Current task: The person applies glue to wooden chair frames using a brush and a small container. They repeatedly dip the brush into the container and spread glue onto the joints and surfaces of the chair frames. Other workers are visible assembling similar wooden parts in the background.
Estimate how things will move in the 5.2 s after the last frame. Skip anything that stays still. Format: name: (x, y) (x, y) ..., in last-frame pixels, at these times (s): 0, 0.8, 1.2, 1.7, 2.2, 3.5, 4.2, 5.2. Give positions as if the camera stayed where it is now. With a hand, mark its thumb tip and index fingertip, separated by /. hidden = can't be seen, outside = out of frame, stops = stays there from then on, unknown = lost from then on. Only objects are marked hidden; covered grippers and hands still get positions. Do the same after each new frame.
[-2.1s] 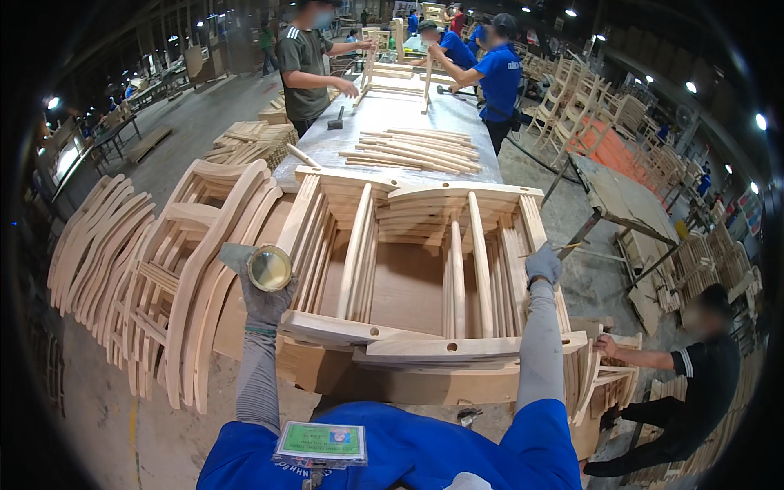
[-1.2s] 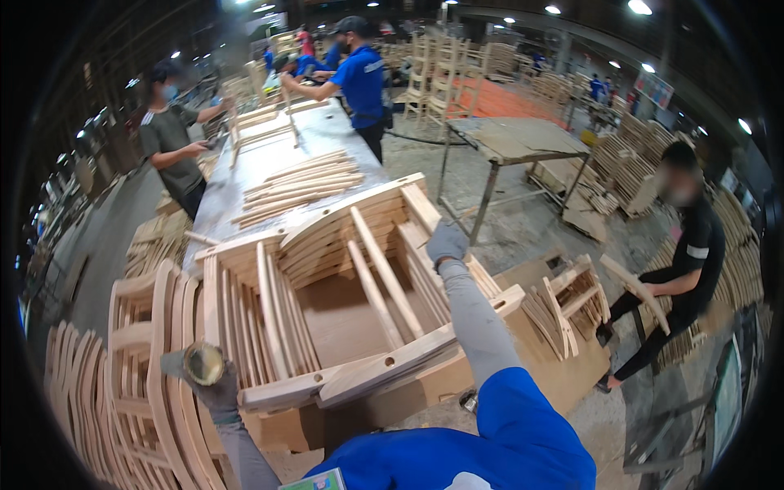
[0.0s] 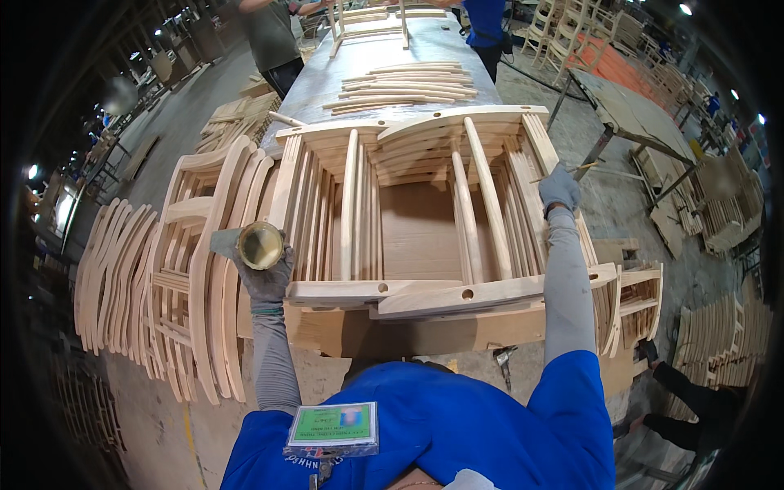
small round glue container: (260, 246) (262, 244) (264, 243) (269, 242) (264, 244) (210, 355) (141, 395) (143, 381)
thin glue brush: (576, 169) (577, 170) (572, 163) (560, 148) (490, 194) hidden (160, 338) (142, 364)
flat gray-blue scraper: (224, 243) (226, 241) (227, 242) (232, 241) (227, 242) (179, 364) (127, 406) (138, 401)
wooden chair frame with round rung: (490, 198) (490, 198) (490, 198) (490, 198) (495, 190) (391, 175) (245, 249) (245, 249)
left hand: (234, 247)/(258, 226) (236, 245)/(259, 225) (236, 248)/(259, 225) (238, 242)/(258, 223) (234, 244)/(257, 224) (187, 370)/(196, 342) (138, 404)/(136, 390) (143, 387)/(142, 388)
right hand: (553, 176)/(559, 172) (555, 178)/(562, 170) (548, 170)/(559, 160) (527, 154)/(541, 138) (486, 190)/(493, 164) (378, 128)/(385, 114) (161, 341)/(158, 335) (144, 368)/(140, 361)

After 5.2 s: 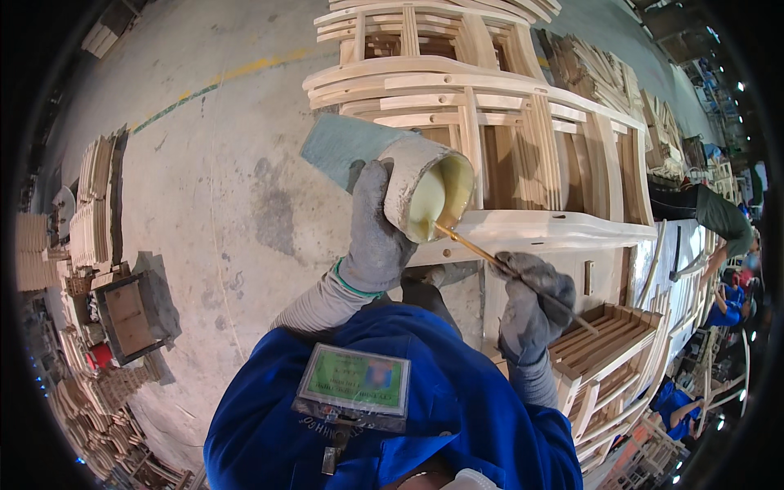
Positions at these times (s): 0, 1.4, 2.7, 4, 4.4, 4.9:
small round glue container: (425, 190) (322, 213) (330, 216) (357, 211) (346, 212) (347, 208)
thin glue brush: (514, 274) (485, 224) (472, 221) (496, 230) (482, 230) (486, 223)
flat gray-blue scraper: (341, 148) (267, 194) (276, 196) (300, 197) (290, 198) (290, 194)
left hand: (418, 206)/(382, 153) (335, 226)/(289, 193) (287, 209)/(317, 191) (332, 210)/(343, 192) (332, 218)/(322, 195) (319, 209)/(327, 189)
right hand: (512, 290)/(527, 280) (472, 224)/(476, 221) (471, 223)/(476, 220) (492, 227)/(494, 224) (470, 223)/(475, 222) (471, 221)/(476, 217)

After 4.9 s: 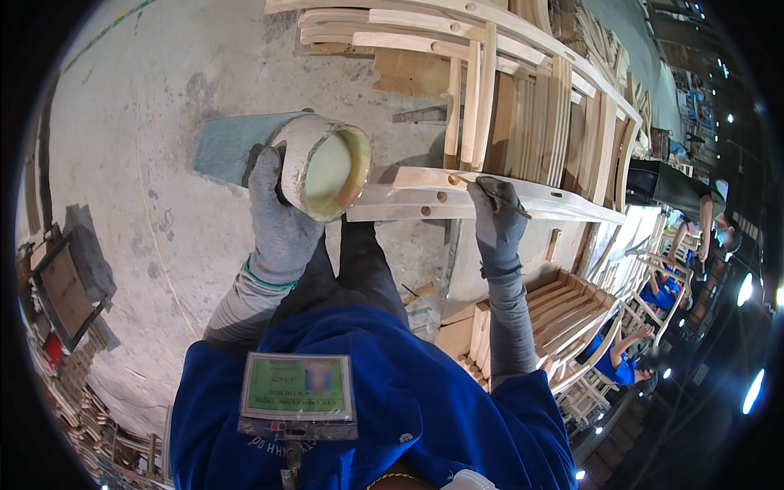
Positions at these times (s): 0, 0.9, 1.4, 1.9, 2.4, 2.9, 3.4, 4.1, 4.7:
small round glue container: (322, 168) (376, 126) (385, 93) (325, 104) (326, 93) (338, 87) (407, 43) (496, 94) (526, 74)
thin glue brush: (492, 196) (466, 252) (511, 115) outside outside outside (533, 2) (551, 215) (584, 123)
flat gray-blue scraper: (230, 147) (246, 98) (281, 68) (236, 101) (236, 89) (246, 81) (321, 10) (381, 18) (477, 6)
left hand: (278, 172)/(289, 136) (311, 130)/(337, 80) (311, 75)/(362, 53) (359, 124)/(279, 86) (352, 120)/(281, 73) (357, 108)/(301, 64) (407, 48)/(381, 19) (446, 71)/(461, 40) (521, 63)/(503, 34)
right hand: (475, 189)/(481, 186) (498, 289)/(515, 285) (568, 137)/(567, 121) outside outside outside (554, 4)/(544, 4) (563, 258)/(569, 255) (613, 147)/(612, 139)

